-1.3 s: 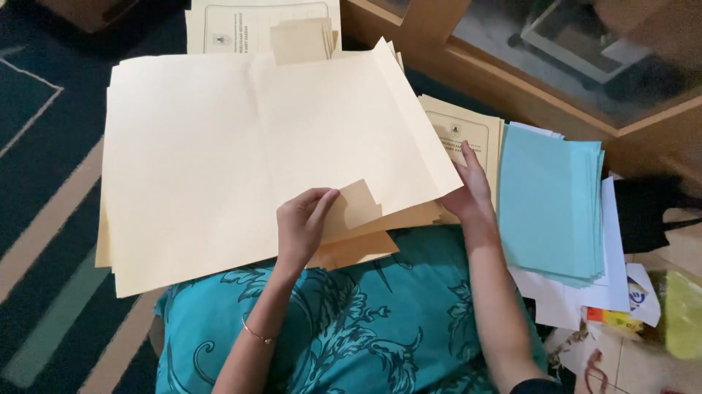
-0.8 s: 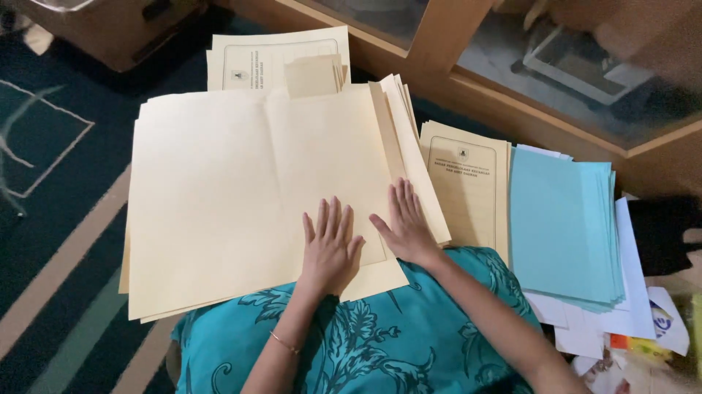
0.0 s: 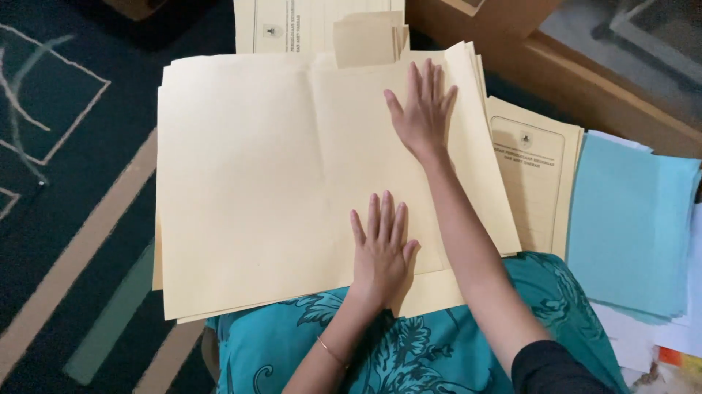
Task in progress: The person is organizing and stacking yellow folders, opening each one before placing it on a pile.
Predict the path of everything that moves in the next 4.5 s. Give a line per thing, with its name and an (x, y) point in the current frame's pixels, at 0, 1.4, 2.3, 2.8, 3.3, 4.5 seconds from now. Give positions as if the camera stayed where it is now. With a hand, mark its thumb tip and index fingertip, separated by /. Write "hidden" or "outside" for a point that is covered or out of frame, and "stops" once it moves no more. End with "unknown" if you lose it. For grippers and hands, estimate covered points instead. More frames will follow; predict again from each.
yellow paper folder with printed cover: (320, 184) (318, 186) (327, 179) (342, 175) (352, 146) (409, 169)
left hand: (418, 241)/(400, 201) (419, 239)/(401, 200) (421, 232)/(407, 196) (407, 218)/(394, 189) (298, 201)/(232, 212) (405, 227)/(403, 201)
right hand: (388, 91)/(412, 64) (394, 95)/(398, 50) (419, 100)/(411, 88) (468, 183)/(468, 180) (496, 162)/(490, 152) (462, 197)/(467, 169)

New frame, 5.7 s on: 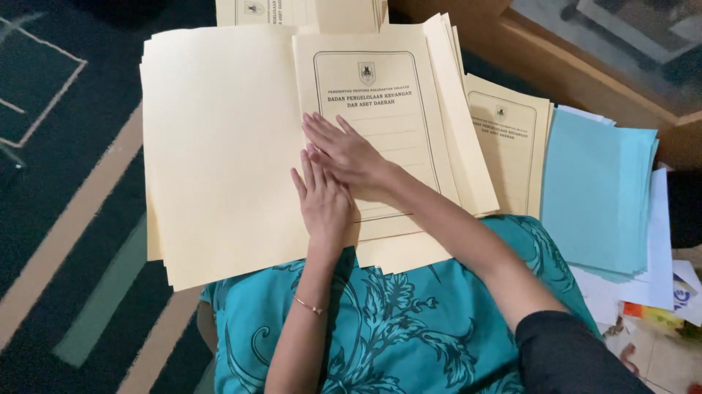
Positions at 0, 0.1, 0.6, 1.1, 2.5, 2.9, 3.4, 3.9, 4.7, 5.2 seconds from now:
yellow paper folder with printed cover: (375, 137) (376, 138) (379, 137) (376, 133) (506, 149) stops
yellow paper folder with printed cover: (280, 151) (280, 151) (280, 151) (280, 151) (280, 151) (292, 145) (299, 142) (299, 141) (296, 159) (304, 163)
left hand: (340, 184)/(323, 155) (344, 178)/(322, 154) (347, 174)/(314, 151) (345, 173)/(311, 141) (438, 277)/(432, 225) (439, 221)/(436, 219) (416, 198)/(412, 200) (414, 186)/(411, 193) (407, 194)/(399, 163) (408, 198)/(396, 162)
right hand: (308, 158)/(298, 124) (290, 135)/(286, 97) (369, 76)/(398, 50) (395, 206)/(412, 170) (543, 188)/(548, 178) (553, 168)/(569, 160) (504, 130)/(491, 130) (494, 128)/(470, 122) (390, 105)/(423, 72) (347, 56)/(383, 20)

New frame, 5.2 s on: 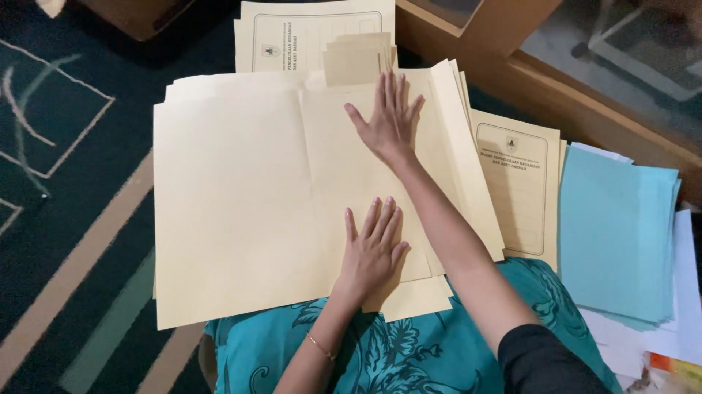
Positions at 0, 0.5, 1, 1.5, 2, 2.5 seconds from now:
yellow paper folder with printed cover: (310, 197) (317, 197) (312, 191) (314, 185) (339, 145) (339, 158)
left hand: (408, 243)/(396, 207) (408, 242)/(396, 205) (408, 239)/(397, 203) (409, 233)/(397, 201) (344, 210)/(330, 195) (272, 209)/(255, 216)
right hand: (352, 105)/(387, 72) (338, 106)/(360, 87) (302, 118)/(324, 86) (458, 194)/(464, 180) (485, 177)/(488, 162) (470, 186)/(470, 168)

